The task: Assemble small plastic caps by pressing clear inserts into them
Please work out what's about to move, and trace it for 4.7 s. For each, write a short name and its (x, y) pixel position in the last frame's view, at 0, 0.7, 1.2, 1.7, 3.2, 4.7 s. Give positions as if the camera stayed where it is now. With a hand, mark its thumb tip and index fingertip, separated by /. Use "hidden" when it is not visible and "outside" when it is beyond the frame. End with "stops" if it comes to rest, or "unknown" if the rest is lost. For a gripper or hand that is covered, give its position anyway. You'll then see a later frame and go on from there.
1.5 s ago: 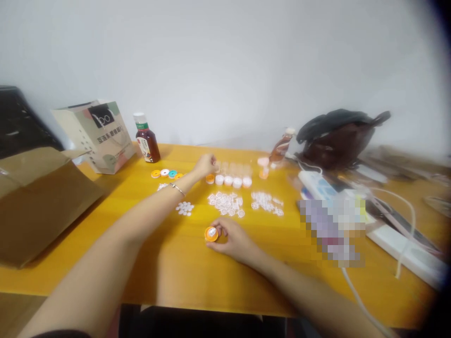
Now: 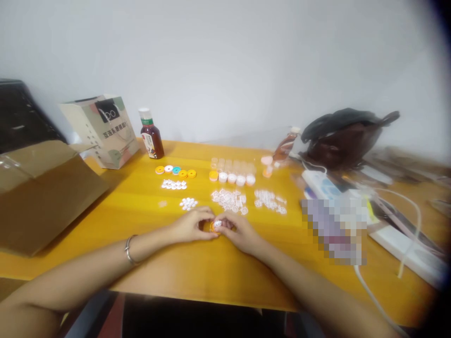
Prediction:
translucent white insert: (218, 223) (224, 215) (225, 206) (220, 208) (223, 215) (213, 203)
left hand: (218, 235)/(218, 229) (215, 237)/(221, 226) (218, 219)/(221, 207) (220, 214)/(219, 207) (216, 219)/(224, 212) (211, 210)/(217, 199)
right hand: (217, 228)/(216, 226) (222, 218)/(223, 215) (225, 211)/(227, 206) (223, 211)/(226, 209) (223, 213)/(219, 214) (242, 194)/(243, 197)

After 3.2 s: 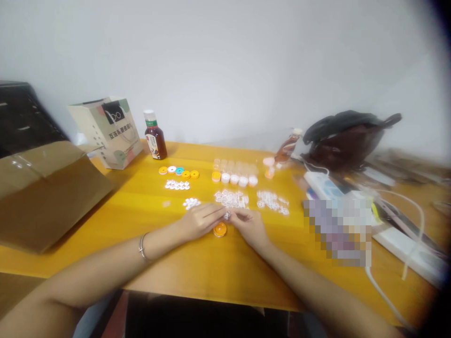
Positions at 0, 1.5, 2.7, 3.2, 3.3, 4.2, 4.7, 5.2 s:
translucent white insert: (228, 215) (217, 204) (224, 213) (223, 215) (223, 215) (224, 218) (223, 216) (220, 211)
left hand: (221, 220)/(228, 212) (216, 210)/(221, 200) (220, 211)/(221, 209) (222, 212)/(218, 219) (222, 212)/(218, 219) (224, 215)/(219, 221) (222, 213)/(218, 219) (219, 208)/(216, 215)
right hand: (227, 213)/(223, 214) (245, 195)/(247, 198) (226, 217)/(223, 212) (228, 213)/(226, 212) (227, 213)/(226, 212) (226, 213)/(228, 219) (224, 213)/(228, 217) (248, 193)/(248, 195)

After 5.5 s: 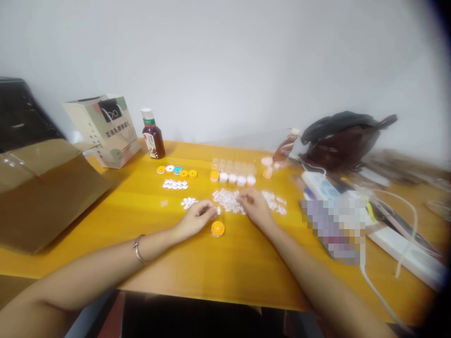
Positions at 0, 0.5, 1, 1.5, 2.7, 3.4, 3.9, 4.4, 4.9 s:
orange plastic cap: (218, 228) (218, 228) (218, 228) (217, 227) (221, 229) (249, 189) (253, 187) (256, 186) (260, 184)
translucent white insert: (218, 210) (218, 210) (220, 216) (278, 196) hidden hidden hidden hidden hidden
left hand: (218, 208)/(215, 215) (217, 208)/(214, 215) (218, 211)/(216, 218) (222, 232)/(222, 218) (223, 242)/(221, 223) (221, 238)/(223, 221) (220, 237)/(223, 222) (220, 238)/(224, 223) (218, 237)/(221, 225)
right hand: (237, 197)/(238, 199) (235, 199)/(234, 199) (224, 216)/(223, 217) (273, 192)/(278, 194) (222, 241)/(222, 228) (249, 194)/(251, 191) unknown

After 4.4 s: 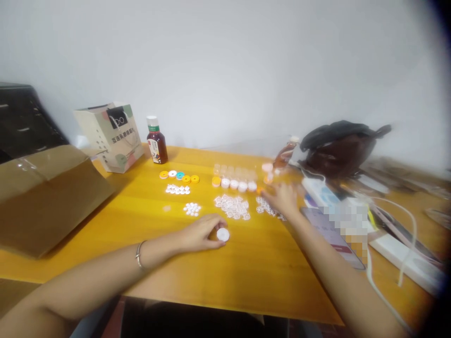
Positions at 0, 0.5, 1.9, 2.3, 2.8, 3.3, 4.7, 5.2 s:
left hand: (223, 244)/(227, 229) (220, 243)/(223, 231) (221, 238)/(215, 240) (199, 210)/(196, 214) (195, 209)/(193, 214) (225, 241)/(223, 239) (188, 209)/(188, 209) (184, 210)/(179, 213)

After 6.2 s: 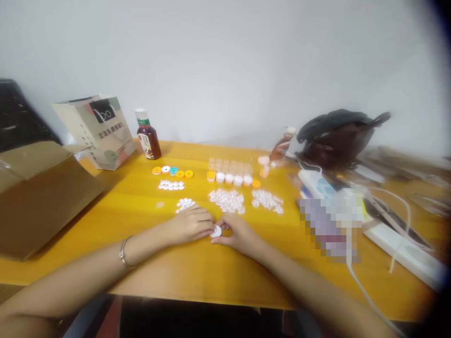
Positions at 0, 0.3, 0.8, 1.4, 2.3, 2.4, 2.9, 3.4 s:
left hand: (214, 231)/(212, 228) (212, 230)/(212, 229) (213, 232)/(213, 232) (203, 219)/(204, 218) (156, 207)/(156, 208) (156, 208)/(157, 208) (198, 230)/(202, 219) (216, 239)/(218, 227)

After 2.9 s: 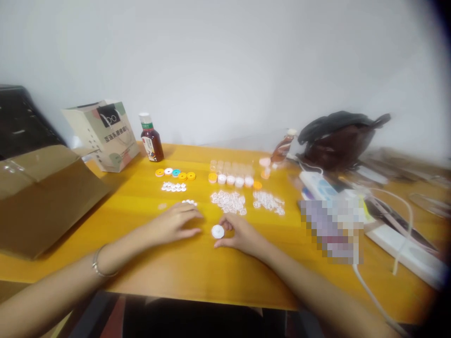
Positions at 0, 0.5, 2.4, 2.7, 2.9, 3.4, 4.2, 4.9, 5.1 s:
white plastic disc: (218, 231) (219, 230) (199, 177) stops
small white plastic plug: hidden hidden (219, 232) hidden hidden hidden (190, 187) stops
orange cap assembly with clear cover: (265, 174) (265, 174) (265, 174) (266, 171) (267, 170) (268, 167) (217, 237) (214, 226) (214, 226)
left hand: (199, 230)/(204, 220) (217, 239)/(219, 228) (216, 236)/(228, 222) (218, 238)/(227, 232) (217, 237)/(224, 234) (212, 229)/(221, 232) (190, 186)/(195, 187) (216, 236)/(213, 225) (215, 236)/(210, 226)
right hand: (215, 248)/(221, 228) (217, 249)/(221, 228) (271, 180)/(270, 178) unknown

